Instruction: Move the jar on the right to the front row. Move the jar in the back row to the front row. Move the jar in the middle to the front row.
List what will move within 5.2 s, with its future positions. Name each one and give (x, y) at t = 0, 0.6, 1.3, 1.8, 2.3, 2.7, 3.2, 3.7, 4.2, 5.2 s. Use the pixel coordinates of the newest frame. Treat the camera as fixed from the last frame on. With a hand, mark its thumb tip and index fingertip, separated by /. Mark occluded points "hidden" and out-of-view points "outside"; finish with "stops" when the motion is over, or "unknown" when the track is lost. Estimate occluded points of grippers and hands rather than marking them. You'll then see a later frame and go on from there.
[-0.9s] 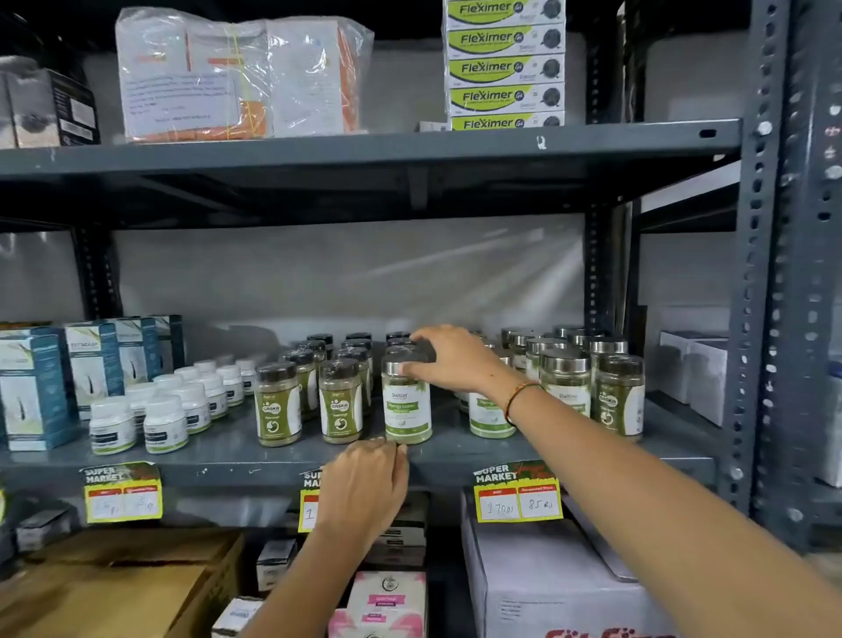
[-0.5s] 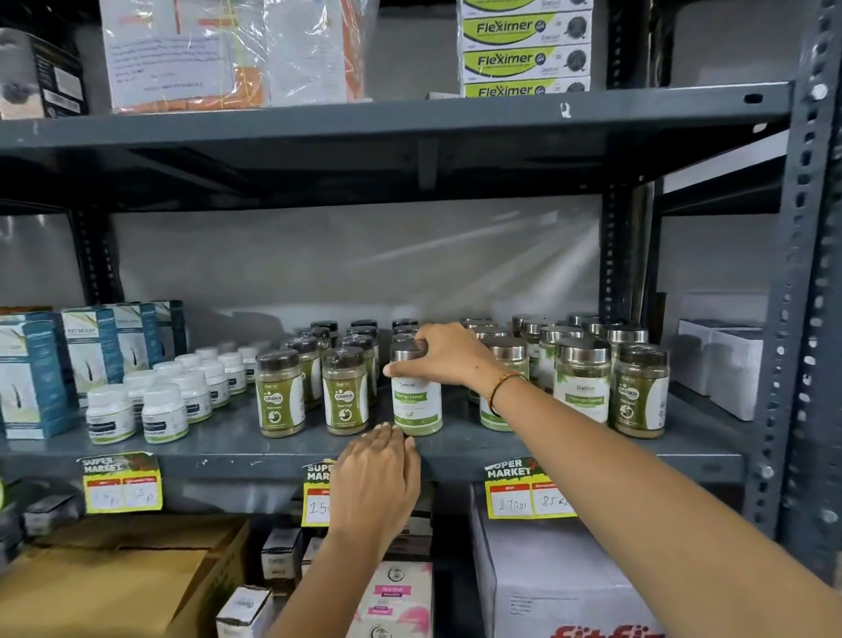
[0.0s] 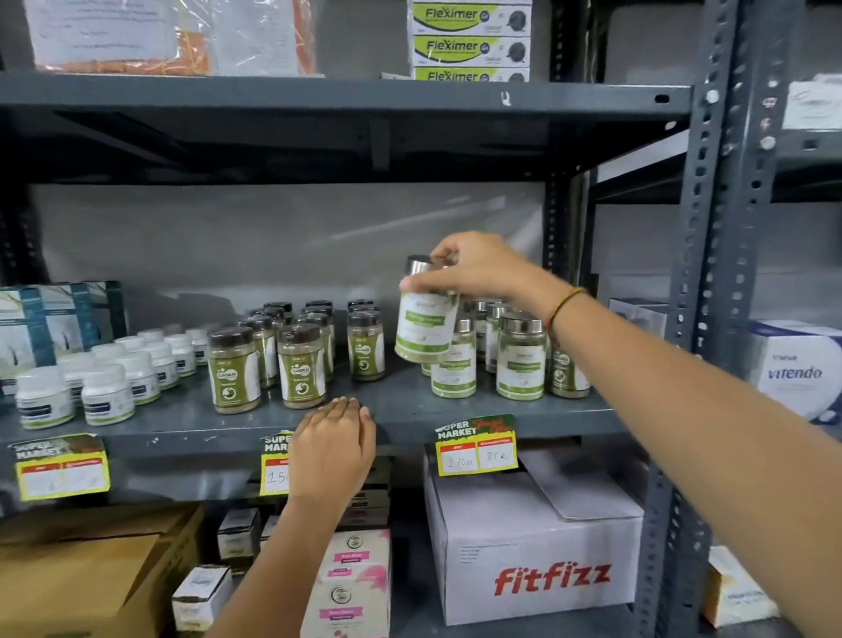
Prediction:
silver-lidded jar with white and green label: (426, 312) (633, 343) (618, 359) (617, 354) (617, 354) (617, 354) (617, 354) (617, 354) (617, 354) (601, 355)
dark-lidded jar with olive green label: (568, 362) (568, 362) (568, 362) (570, 354) (570, 330) (502, 255) (377, 345) (372, 360) stops
right hand: (399, 282)/(432, 274) (601, 330)/(629, 314) (598, 347)/(612, 317) (562, 335)/(567, 300) (559, 327)/(559, 290) (496, 268)/(494, 220) (375, 339)/(366, 304) (367, 356)/(357, 321) (446, 287)/(453, 269) (573, 332)/(593, 321)

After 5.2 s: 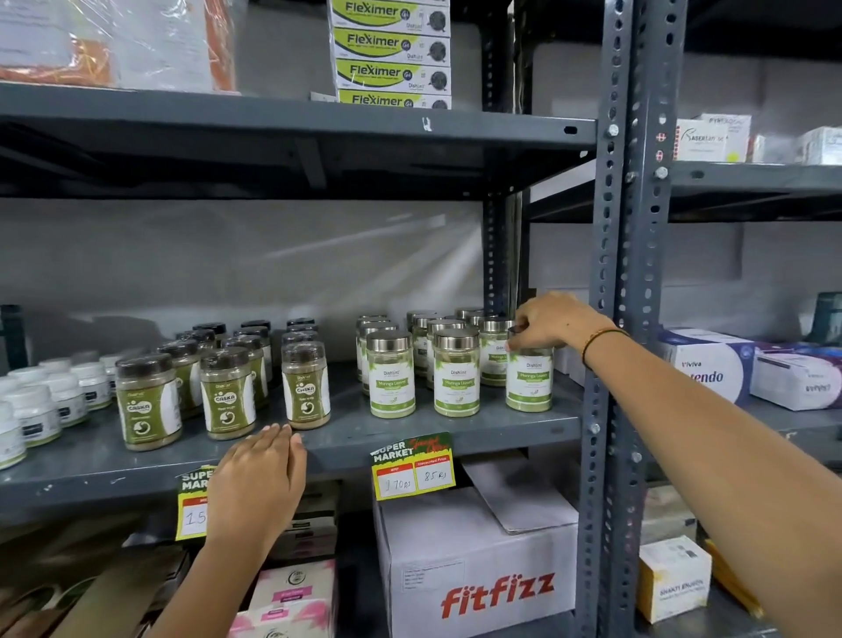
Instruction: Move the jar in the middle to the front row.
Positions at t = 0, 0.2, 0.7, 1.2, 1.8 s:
right hand: (505, 347)/(524, 335) (501, 347)/(513, 331) (434, 334)/(456, 314) (436, 356)/(446, 327) (291, 369)/(298, 331)

